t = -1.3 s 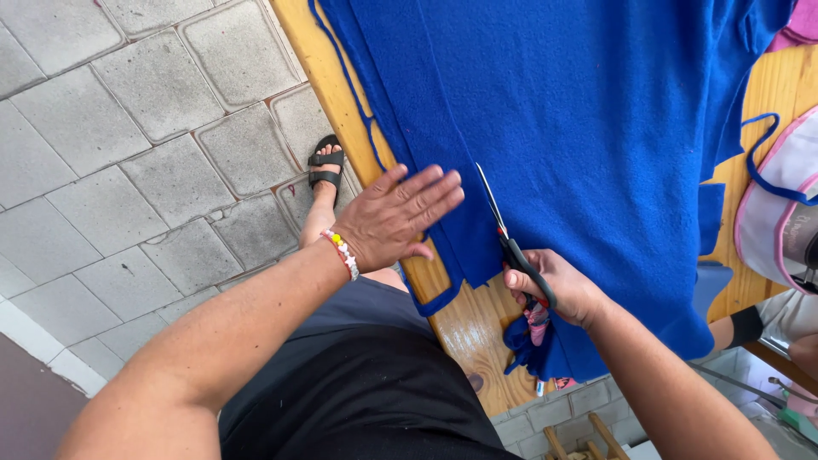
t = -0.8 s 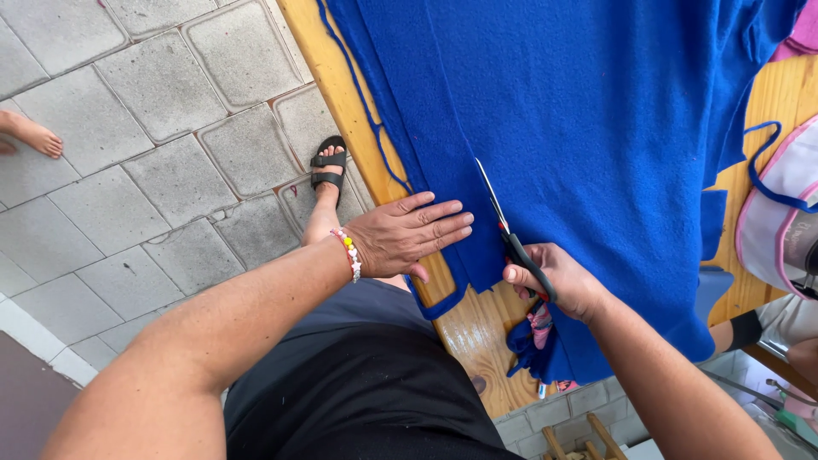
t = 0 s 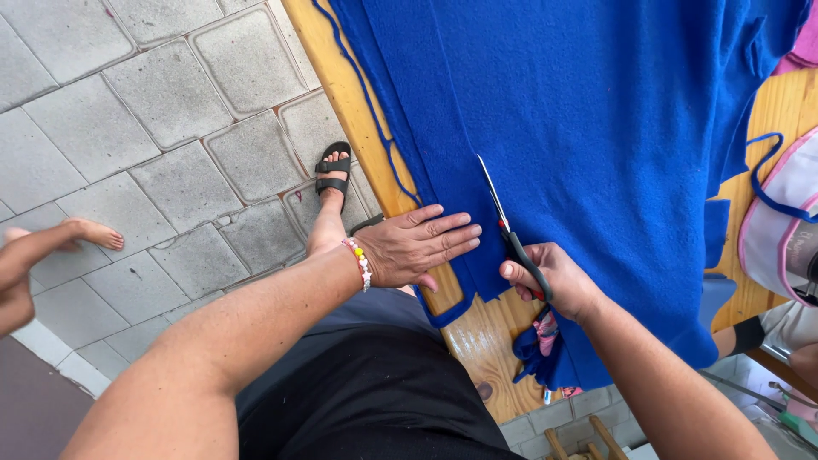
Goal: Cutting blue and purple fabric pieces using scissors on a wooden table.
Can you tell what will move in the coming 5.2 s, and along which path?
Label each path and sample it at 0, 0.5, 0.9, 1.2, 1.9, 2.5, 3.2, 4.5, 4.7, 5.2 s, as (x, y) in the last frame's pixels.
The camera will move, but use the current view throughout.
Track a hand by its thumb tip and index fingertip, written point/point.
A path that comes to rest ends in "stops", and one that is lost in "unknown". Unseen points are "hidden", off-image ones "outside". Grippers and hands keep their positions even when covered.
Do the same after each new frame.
black-handled scissors: (509, 231) (502, 218) (498, 206) (492, 194) (483, 179) (479, 170) (471, 159) (452, 142) (448, 145) (445, 130)
left hand: (440, 297)/(477, 243) (440, 293)/(476, 242) (440, 294)/(476, 241) (439, 292)/(475, 239) (438, 292)/(473, 238) (426, 306)/(473, 242) (430, 269)/(466, 263) outside outside outside
right hand: (498, 272)/(515, 286) (492, 260)/(506, 270) (487, 250)/(504, 261) (479, 239)/(496, 250) (468, 225)/(486, 240) (459, 213)/(476, 230) (451, 203)/(469, 214) (428, 181)/(478, 195) (433, 186)/(460, 203) (428, 172)/(457, 190)

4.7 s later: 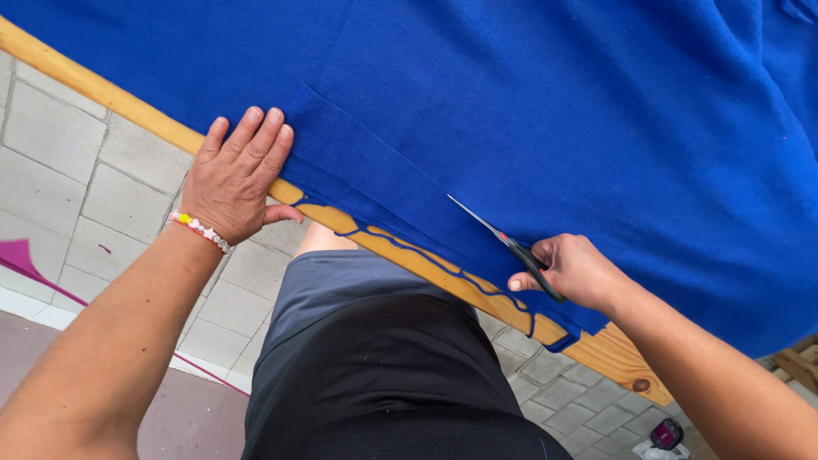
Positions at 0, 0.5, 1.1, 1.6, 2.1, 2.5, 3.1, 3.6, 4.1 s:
black-handled scissors: (507, 241) (499, 235) (484, 225) (474, 215) (464, 207) (459, 203) (441, 187) (425, 177) (416, 168)
left hand: (309, 223)/(293, 129) (308, 223)/(293, 131) (305, 222)/(290, 130) (304, 222)/(291, 130) (302, 221)/(288, 130) (299, 222)/(279, 126) (293, 223)/(276, 128) stops
right hand: (512, 287)/(540, 284) (502, 282)/(533, 280) (485, 275)/(515, 271) (474, 264)/(506, 261) (463, 257)/(495, 253) (458, 252)/(491, 249) (441, 236)/(476, 235) (428, 228)/(463, 227) (420, 217)/(455, 218)

